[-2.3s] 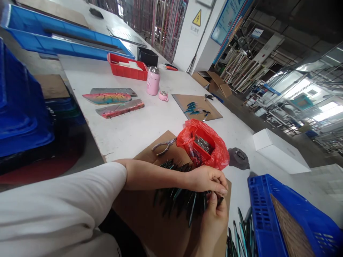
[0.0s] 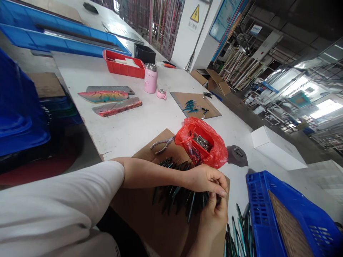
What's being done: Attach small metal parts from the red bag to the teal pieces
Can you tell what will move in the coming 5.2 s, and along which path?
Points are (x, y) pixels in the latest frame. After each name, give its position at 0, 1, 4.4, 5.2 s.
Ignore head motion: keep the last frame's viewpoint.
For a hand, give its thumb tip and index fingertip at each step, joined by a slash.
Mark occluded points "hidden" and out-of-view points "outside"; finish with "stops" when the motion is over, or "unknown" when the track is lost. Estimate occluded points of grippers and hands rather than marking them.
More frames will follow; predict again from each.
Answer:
teal and black fishing lure: hidden hidden (228, 196) (219, 191)
left hand: (226, 197)/(225, 193) (225, 197)/(225, 195) (234, 181)/(229, 177) (230, 180)/(226, 177)
right hand: (214, 194)/(219, 187) (215, 193)/(219, 187) (226, 194)/(222, 184) (216, 192)/(222, 184)

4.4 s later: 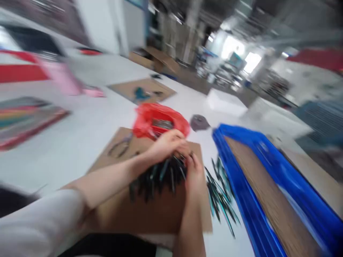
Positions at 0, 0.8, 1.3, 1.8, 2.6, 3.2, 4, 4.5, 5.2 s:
teal and black fishing lure: (190, 156) (184, 156) (183, 156) (186, 153) (184, 156) (185, 156) (185, 156) (186, 156) (190, 159)
left hand: (185, 141)/(183, 140) (181, 142)/(181, 142) (182, 142)/(180, 142) (177, 135)/(177, 138) (178, 140)/(179, 140) (179, 141)/(179, 142) (180, 142)/(179, 142) (181, 145)/(179, 143) (180, 141)/(180, 137)
right hand: (186, 155)/(185, 150) (181, 158)/(186, 149) (181, 157)/(184, 150) (194, 158)/(196, 156) (180, 158)/(186, 151) (181, 158)/(187, 152) (181, 159)/(188, 152) (181, 159)/(188, 154) (185, 159)/(190, 154)

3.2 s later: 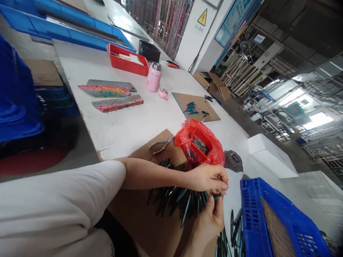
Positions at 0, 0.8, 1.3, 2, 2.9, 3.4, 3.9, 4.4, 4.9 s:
teal and black fishing lure: hidden hidden hidden hidden (234, 221) (230, 220) (216, 200) (209, 198) (209, 198)
left hand: (232, 189)/(225, 184) (231, 188)/(225, 184) (225, 188)/(224, 185) (220, 179)/(219, 173) unknown
right hand: (213, 197)/(219, 193) (212, 198)/(219, 194) (212, 198)/(219, 195) (212, 198)/(217, 194) (232, 223)/(234, 219) (238, 220)/(239, 211) (218, 202)/(220, 197) (211, 195)/(212, 190) (211, 196)/(212, 190)

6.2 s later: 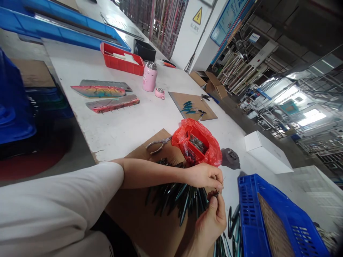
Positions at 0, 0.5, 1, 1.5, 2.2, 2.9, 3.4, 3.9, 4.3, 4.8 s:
teal and black fishing lure: hidden hidden hidden hidden hidden hidden (226, 214) (225, 199) (224, 207) (221, 207)
left hand: (223, 190)/(220, 186) (223, 191)/(220, 187) (224, 191)/(220, 187) (223, 191)/(220, 187) (221, 191)/(217, 188) (208, 142)/(206, 144) unknown
right hand: (214, 199)/(218, 193) (214, 198)/(218, 193) (213, 198)/(218, 193) (213, 198)/(218, 193) (213, 197)/(219, 193) (225, 208)/(226, 204) (226, 212)/(228, 213) (233, 211)/(236, 209) (225, 206)/(228, 201) (230, 208)/(230, 201)

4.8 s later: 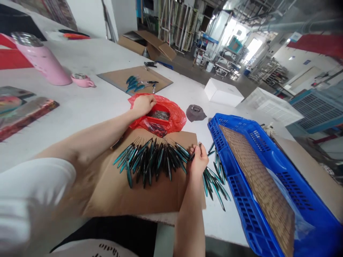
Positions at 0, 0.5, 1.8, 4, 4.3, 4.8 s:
teal and black fishing lure: (194, 153) (182, 149) (180, 149) hidden hidden hidden
teal and black fishing lure: hidden hidden hidden (197, 144) (184, 142) (186, 146)
left hand: (158, 106)/(158, 106) (178, 136)/(178, 137) (180, 144)/(179, 143) (161, 105)/(160, 106) (177, 130)/(175, 131) (182, 142)/(181, 144)
right hand: (199, 149)/(200, 145) (181, 150)/(184, 146) (180, 151)/(185, 143) (192, 143)/(192, 141) (181, 143)/(182, 140) (182, 146)/(184, 144)

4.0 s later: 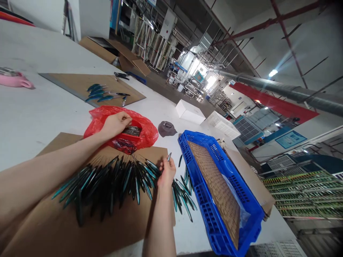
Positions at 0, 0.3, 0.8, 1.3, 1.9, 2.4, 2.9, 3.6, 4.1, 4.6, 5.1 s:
teal and black fishing lure: (168, 158) (156, 158) (158, 162) (153, 163) (151, 164) (151, 164) (151, 164) (152, 165) (152, 164) (151, 165) (157, 165)
left hand: (132, 121)/(132, 122) (150, 147)/(147, 148) (154, 158)/(152, 160) (150, 153)/(150, 153) (150, 154)/(150, 153) (149, 154)/(150, 154) (149, 155)/(149, 154) (150, 155)/(150, 155) (150, 155)/(150, 155) (151, 158)/(151, 158) (152, 163)/(154, 161)
right hand: (163, 158)/(163, 156) (152, 159)/(154, 156) (153, 163)/(155, 160) (151, 165)/(155, 158) (150, 165)/(156, 158) (150, 166)/(156, 160) (150, 166)/(155, 160) (150, 166)/(156, 160) (149, 166)/(156, 159) (149, 167)/(155, 162) (153, 166)/(160, 160)

